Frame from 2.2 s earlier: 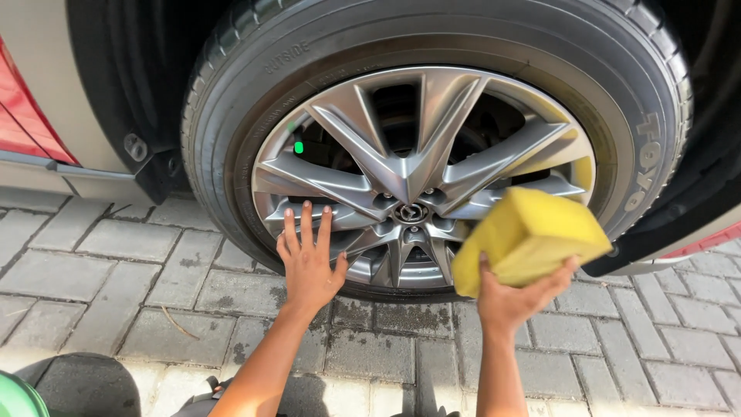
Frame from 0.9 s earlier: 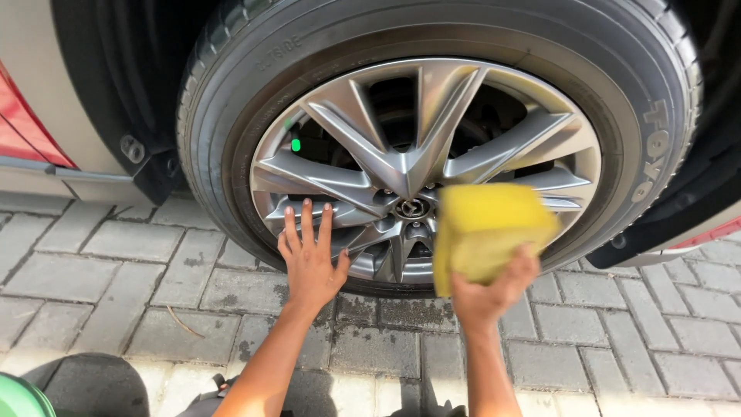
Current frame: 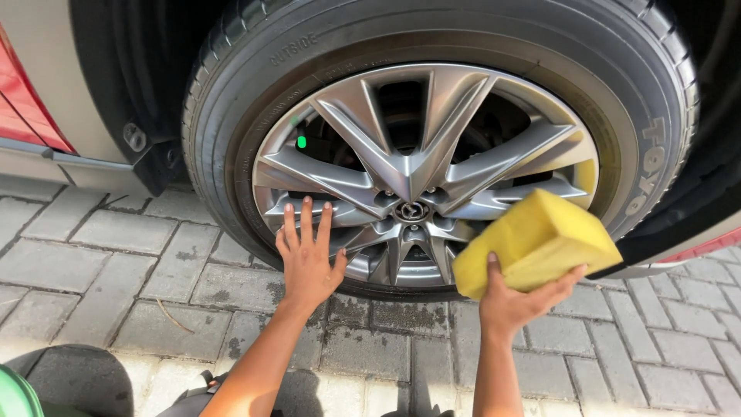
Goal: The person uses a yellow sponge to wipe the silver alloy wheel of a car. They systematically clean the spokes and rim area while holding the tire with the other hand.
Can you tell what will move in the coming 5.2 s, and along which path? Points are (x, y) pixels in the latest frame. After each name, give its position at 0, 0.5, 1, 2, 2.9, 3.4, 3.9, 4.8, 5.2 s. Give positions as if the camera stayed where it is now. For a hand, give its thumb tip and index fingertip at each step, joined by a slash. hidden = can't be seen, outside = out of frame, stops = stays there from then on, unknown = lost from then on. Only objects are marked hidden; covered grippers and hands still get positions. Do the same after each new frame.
large yellow sponge: (536, 243) (446, 237) (454, 241) (476, 237) (516, 238) (439, 239) (505, 237) (498, 237) (482, 235)
right hand: (496, 260)/(582, 262) (429, 263)/(480, 239) (429, 270)/(487, 248) (444, 257)/(505, 245) (476, 260)/(555, 252) (417, 269)/(474, 245) (467, 261)/(544, 255) (454, 249)/(538, 247) (447, 252)/(513, 241)

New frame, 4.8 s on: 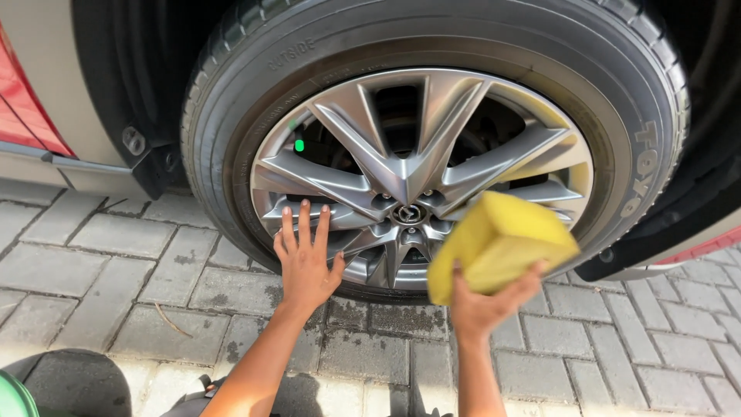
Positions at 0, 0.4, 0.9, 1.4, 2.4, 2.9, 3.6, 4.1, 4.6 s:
large yellow sponge: (501, 243) (484, 241) (452, 245) (521, 245) (459, 243) (504, 241) (492, 241) (457, 241) (452, 242)
right hand: (457, 255)/(541, 253) (450, 258)/(516, 247) (426, 269)/(486, 248) (482, 256)/(570, 270) (424, 266)/(495, 248) (469, 262)/(543, 255) (460, 266)/(528, 250) (432, 267)/(491, 244) (425, 270)/(483, 244)

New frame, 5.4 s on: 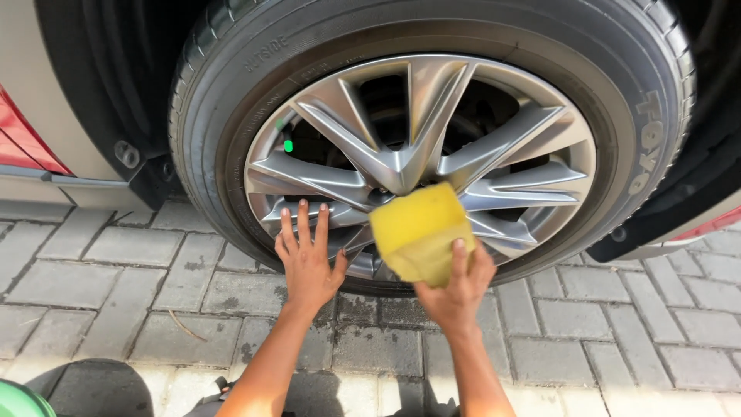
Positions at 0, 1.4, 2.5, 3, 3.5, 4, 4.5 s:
large yellow sponge: (421, 234) (409, 236) (510, 227) (417, 236) (490, 233) (505, 227) (408, 240)
right hand: (416, 263)/(457, 235) (409, 265)/(442, 239) (475, 245)/(535, 227) (418, 259)/(450, 238) (453, 250)/(528, 240) (477, 241)/(533, 230) (412, 270)/(443, 238)

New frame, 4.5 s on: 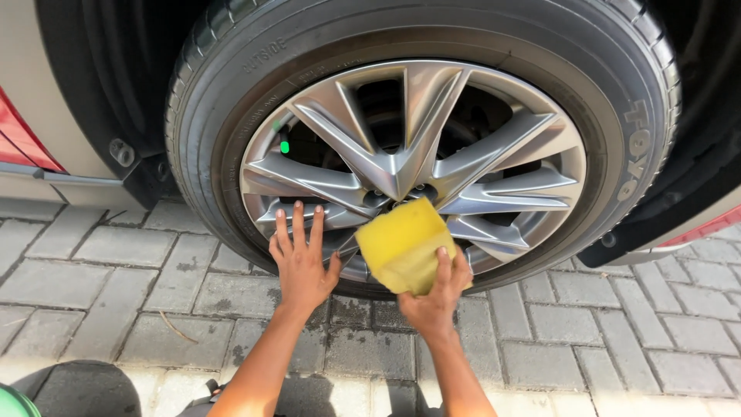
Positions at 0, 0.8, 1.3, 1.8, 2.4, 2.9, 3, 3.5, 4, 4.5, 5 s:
large yellow sponge: (406, 246) (438, 242) (435, 250) (529, 241) (503, 231) (426, 235) (452, 232) (416, 237) (506, 238) (458, 231) (431, 236)
right hand: (410, 276)/(442, 245) (427, 273)/(480, 241) (405, 270)/(469, 250) (488, 255)/(574, 255) (464, 257)/(544, 251) (410, 265)/(462, 236) (431, 258)/(486, 235) (399, 267)/(453, 238) (468, 253)/(550, 256) (432, 252)/(491, 235) (409, 263)/(464, 235)

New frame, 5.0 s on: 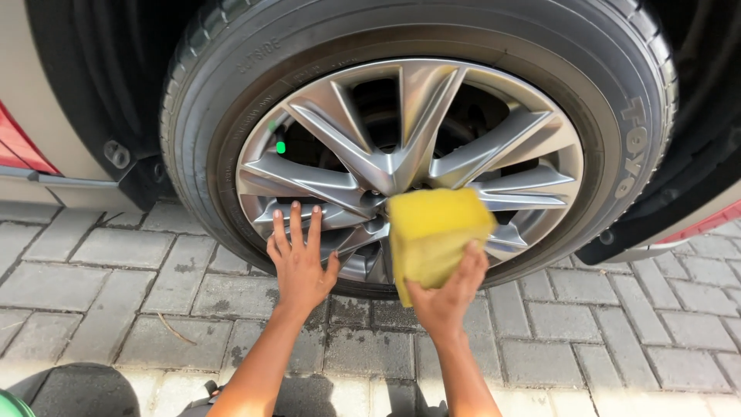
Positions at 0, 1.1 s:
large yellow sponge: (439, 239) (502, 232)
right hand: (417, 266)/(473, 238) (464, 256)/(544, 244)

